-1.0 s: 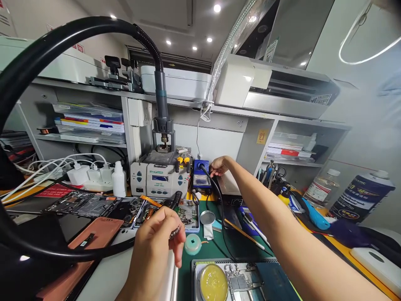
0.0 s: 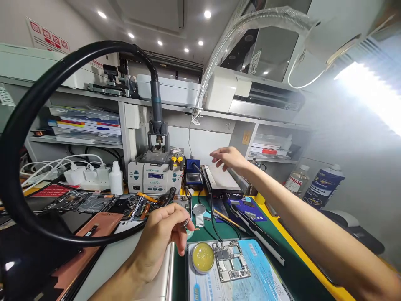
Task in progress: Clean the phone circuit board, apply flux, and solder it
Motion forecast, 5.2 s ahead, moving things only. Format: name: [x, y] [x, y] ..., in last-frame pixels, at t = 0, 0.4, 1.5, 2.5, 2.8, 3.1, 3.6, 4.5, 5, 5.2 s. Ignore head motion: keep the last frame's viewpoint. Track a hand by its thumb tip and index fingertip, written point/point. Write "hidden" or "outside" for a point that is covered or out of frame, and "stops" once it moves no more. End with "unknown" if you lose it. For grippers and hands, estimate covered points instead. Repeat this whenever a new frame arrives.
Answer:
thin solder wire: [187, 223] [202, 227] [206, 227] [207, 227] [208, 228] [211, 223] [211, 224] [213, 223] [205, 224] [205, 225]
left hand: [191, 212]/[189, 226] [205, 222]/[199, 235] [207, 230]/[207, 235] [211, 231]/[206, 236] [213, 238]/[206, 243] [214, 241]/[205, 231] [211, 236]/[210, 241] [207, 225]/[206, 237] [200, 218]/[194, 232] [203, 220]/[196, 234]
right hand: [209, 157]/[209, 160] [203, 223]/[198, 225] [207, 228]/[210, 239] [209, 223]/[209, 235] [210, 228]/[212, 237] [212, 221]/[215, 230] [215, 221]/[217, 232] [216, 221]/[220, 230] [218, 226]/[214, 224] [212, 231]/[207, 225]

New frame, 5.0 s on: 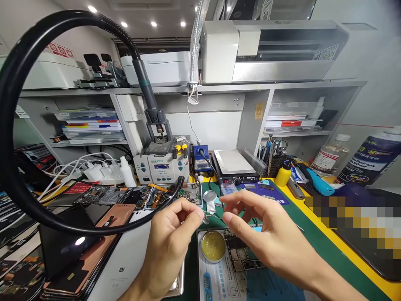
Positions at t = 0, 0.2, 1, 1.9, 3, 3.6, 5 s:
round tin of yellow flux: [213, 246] [213, 246] [213, 246] [213, 246] [213, 246] [213, 246] [232, 211]
thin solder wire: [210, 213] [209, 215] [208, 215] [213, 214] [215, 214] [214, 184] [211, 196]
left hand: [203, 207]/[199, 222] [206, 210]/[201, 224] [201, 207]/[193, 220] [205, 211]/[209, 216] [213, 211]/[213, 216] [212, 183]/[209, 187] [210, 194]/[209, 200]
right hand: [223, 216]/[220, 213] [218, 221]/[212, 215] [226, 219]/[217, 223] [222, 214]/[215, 223] [220, 214]/[214, 223] [234, 223]/[228, 212] [239, 222]/[227, 203]

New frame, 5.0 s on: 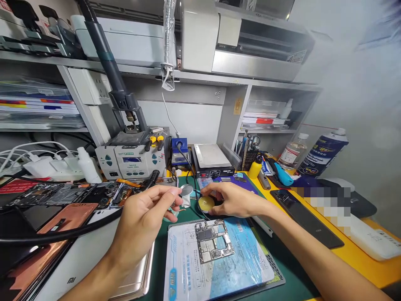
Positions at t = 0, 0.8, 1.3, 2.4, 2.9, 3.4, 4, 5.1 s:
thin solder wire: [182, 191] [181, 190] [179, 189] [164, 179] [149, 170] [146, 168] [147, 169] [175, 198]
round metal lid: [186, 190] [186, 190] [186, 190] [186, 190] [186, 190] [172, 194] [171, 197] [176, 197]
yellow-handled brush: hidden [215, 196] [215, 196] hidden hidden hidden hidden [217, 187]
left hand: [180, 188]/[180, 195] [178, 187]/[178, 193] [177, 187]/[176, 192] [164, 179]/[163, 180] [148, 168]/[150, 172] [145, 166]/[147, 171] [146, 168]/[148, 172] [180, 197]/[175, 207]
right hand: [212, 213]/[202, 196] [222, 199]/[224, 203] [227, 208]/[234, 210] [198, 187]/[203, 188] [190, 186]/[195, 186] [178, 188]/[182, 191] [177, 190]/[183, 193] [221, 176]/[226, 186]

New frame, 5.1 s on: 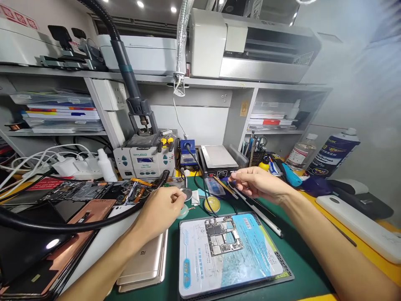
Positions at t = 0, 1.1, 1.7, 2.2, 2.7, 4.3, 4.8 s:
thin solder wire: [186, 196] [185, 188] [187, 188] [186, 188] [186, 187] [186, 186] [182, 182]
white pen-shaped tool: [266, 219] [265, 214] [231, 182] [224, 182] stops
thin metal tweezers: [254, 201] [242, 194] [242, 194] [227, 187] hidden [231, 186] [229, 186]
yellow-handled brush: [226, 187] [226, 187] [226, 187] [226, 187] [217, 193] [218, 198] [218, 198]
left hand: [190, 194]/[186, 204] [186, 188]/[182, 193] [185, 189]/[184, 195] [186, 188]/[183, 193] [186, 188]/[183, 193] [188, 186]/[185, 191] [184, 176]/[187, 181]
right hand: [229, 175]/[234, 185] [253, 206]/[264, 207] [234, 184]/[237, 183] [232, 193]/[240, 195] [227, 200]/[233, 201] [239, 193]/[243, 193] unknown

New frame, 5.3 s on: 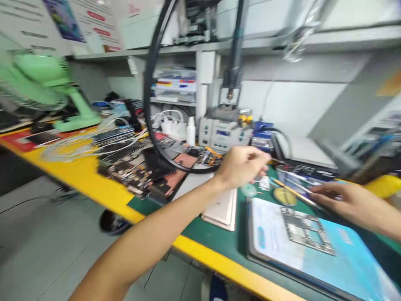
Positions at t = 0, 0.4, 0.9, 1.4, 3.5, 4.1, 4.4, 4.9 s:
soldering iron: [267, 129] [267, 129] [267, 129] [267, 129] [276, 126] outside [374, 165] outside
thin solder wire: [262, 157] [259, 154] [282, 164] [291, 165] [252, 130] [254, 132] [267, 142] [288, 157]
left hand: [273, 157]/[272, 163] [262, 150]/[258, 155] [284, 159]/[279, 167] [299, 165]/[292, 175] [248, 127]/[249, 133] [250, 131]/[253, 135] [273, 138]/[263, 144] [293, 153]/[280, 159]

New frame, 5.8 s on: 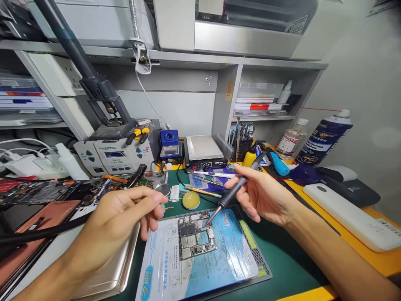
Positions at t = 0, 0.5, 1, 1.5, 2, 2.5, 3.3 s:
soldering iron: [236, 188] [230, 184] [226, 186] [229, 184] stops
thin solder wire: [167, 198] [176, 209] [175, 211] [177, 211] stops
left hand: [163, 197]/[165, 206] [174, 210]/[172, 225] [175, 211]/[173, 225] [177, 209]/[173, 224] [178, 210]/[176, 221] stops
right hand: [232, 166]/[225, 183] [222, 173]/[222, 184] [213, 189]/[217, 198] [211, 189]/[221, 206] [210, 190]/[221, 197] [209, 190]/[220, 198] [209, 190]/[219, 200]

